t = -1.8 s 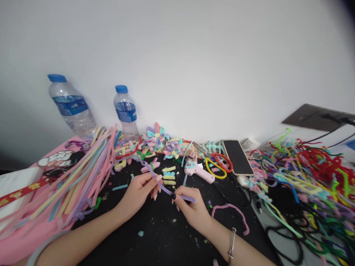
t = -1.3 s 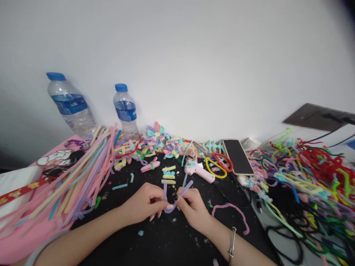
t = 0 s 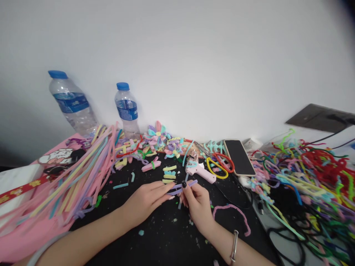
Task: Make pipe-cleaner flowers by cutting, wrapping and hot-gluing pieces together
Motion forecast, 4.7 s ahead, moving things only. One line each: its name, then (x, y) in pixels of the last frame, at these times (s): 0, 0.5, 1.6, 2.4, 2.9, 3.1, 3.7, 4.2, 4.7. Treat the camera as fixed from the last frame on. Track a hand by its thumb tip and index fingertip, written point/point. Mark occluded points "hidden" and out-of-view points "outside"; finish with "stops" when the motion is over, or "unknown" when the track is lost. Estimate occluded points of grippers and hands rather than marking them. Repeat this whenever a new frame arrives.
purple pipe cleaner: (179, 189) (180, 189) (169, 185) (165, 188) (168, 176) (169, 174) (169, 174) (169, 176) (170, 180)
left hand: (170, 195)/(178, 186) (170, 199)/(179, 193) (165, 195)/(159, 206) (164, 196)/(158, 205) (163, 185)/(164, 188) (159, 184)/(157, 189) (159, 184)/(154, 189) (159, 184)/(155, 192) (166, 187)/(161, 200)
right hand: (184, 183)/(183, 200) (183, 182)/(183, 198) (175, 176)/(176, 177) (169, 175)/(171, 175) (173, 169)/(177, 168) (173, 169)/(177, 167) (173, 169)/(178, 165) (175, 170)/(179, 166) (168, 182)/(171, 180)

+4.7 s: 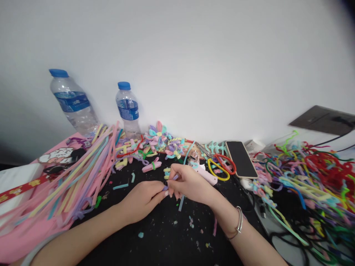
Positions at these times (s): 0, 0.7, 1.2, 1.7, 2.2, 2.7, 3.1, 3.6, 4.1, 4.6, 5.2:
purple pipe cleaner: (171, 182) (161, 175) (165, 175) (176, 191) (174, 189) (175, 188) (174, 186) (172, 189) (173, 190) (174, 190) (177, 188)
left hand: (166, 189)/(162, 202) (164, 176)/(165, 185) (165, 182)/(166, 191) (170, 195)/(175, 197) (167, 189)/(168, 191) (165, 187)/(168, 189) (165, 182)/(164, 191) (165, 183)/(161, 193) (166, 188)/(166, 198) (166, 189)/(166, 199) (167, 187)/(167, 195)
right hand: (168, 184)/(172, 182) (215, 161)/(213, 161) (203, 171)/(202, 161) (180, 187)/(181, 192) (180, 186)/(181, 191) (182, 185)/(183, 190) (182, 184)/(181, 186) (181, 187)/(182, 194) (178, 190)/(179, 195) (181, 188)/(179, 194) (185, 183)/(185, 192)

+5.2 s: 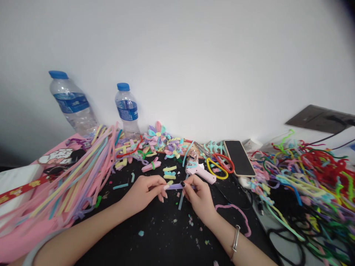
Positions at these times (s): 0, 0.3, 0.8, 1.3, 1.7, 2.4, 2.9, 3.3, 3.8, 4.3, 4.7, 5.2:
purple pipe cleaner: (176, 187) (175, 188) (174, 189) (166, 186) (173, 191) (173, 190) (172, 194) (174, 189) (175, 185) (176, 186) (176, 185) (173, 173)
left hand: (167, 185)/(167, 193) (166, 187)/(169, 189) (167, 187)/(167, 195) (164, 179)/(163, 187) (167, 190)/(169, 194) (166, 186)/(167, 192) (166, 192)/(165, 201) (167, 189)/(164, 198) (165, 185)/(164, 192) (164, 185)/(166, 192) (165, 185)/(167, 191) (160, 177)/(162, 185)
right hand: (184, 182)/(184, 191) (184, 183)/(184, 189) (179, 186)/(179, 188) (176, 191)/(174, 182) (178, 189)/(175, 189) (179, 187)/(175, 189) (176, 190)/(173, 192) (182, 183)/(181, 186) (187, 182)/(183, 178) (188, 179)/(187, 184) (188, 180)/(186, 185) (200, 174)/(201, 161)

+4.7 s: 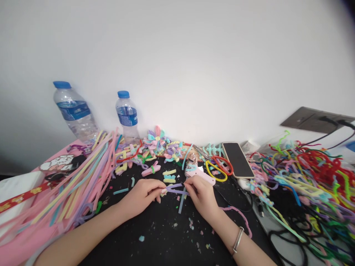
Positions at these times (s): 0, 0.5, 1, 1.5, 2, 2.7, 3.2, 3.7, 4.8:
purple pipe cleaner: (175, 188) (172, 177) (162, 165) (167, 169) (167, 170) (166, 169) stops
pink hot glue gun: (196, 171) (195, 171) (210, 163) (191, 180) (190, 180) (190, 179) (190, 179) (191, 178) (192, 176)
left hand: (165, 188)/(167, 195) (159, 181)/(162, 188) (154, 172)/(154, 180) (157, 178)/(159, 185) (157, 178)/(160, 186) (156, 177)/(159, 184) stops
right hand: (187, 183)/(186, 188) (199, 176)/(200, 164) (205, 169)/(204, 168) (184, 188)/(180, 184) (183, 188)/(180, 187) (184, 187)/(181, 186) (184, 186)/(181, 185) (184, 185)/(182, 185) (186, 182)/(185, 186)

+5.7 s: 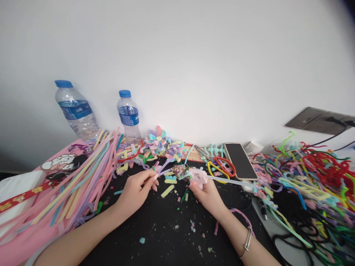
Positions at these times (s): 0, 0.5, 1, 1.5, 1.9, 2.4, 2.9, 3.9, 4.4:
purple pipe cleaner: (165, 168) (165, 169) (164, 165) (167, 167) (176, 183) (177, 187) (177, 188) (174, 189) (175, 190)
left hand: (156, 176)/(158, 183) (156, 176)/(158, 183) (155, 173)/(155, 181) (156, 174)/(157, 182) (164, 186)/(163, 196) (166, 191)/(164, 202) (166, 194)/(167, 196) (164, 191)/(167, 190) (165, 191)/(167, 191)
right hand: (189, 183)/(192, 189) (190, 182)/(188, 186) (196, 176)/(196, 180) (202, 178)/(202, 164) (191, 183)/(189, 180) (191, 183)/(187, 179) (188, 182)/(187, 186) (184, 185)/(183, 189) (185, 185)/(183, 186)

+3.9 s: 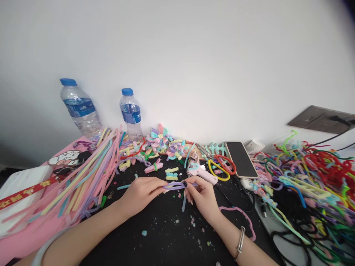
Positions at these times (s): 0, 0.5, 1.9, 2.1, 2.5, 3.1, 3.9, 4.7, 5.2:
right hand: (185, 182)/(184, 185) (186, 182)/(184, 183) (186, 181)/(182, 185) (186, 181)/(182, 185) (182, 187)/(180, 181) (180, 192)/(175, 189) (180, 191)/(175, 190) (180, 191)/(176, 190) (182, 188)/(178, 187)

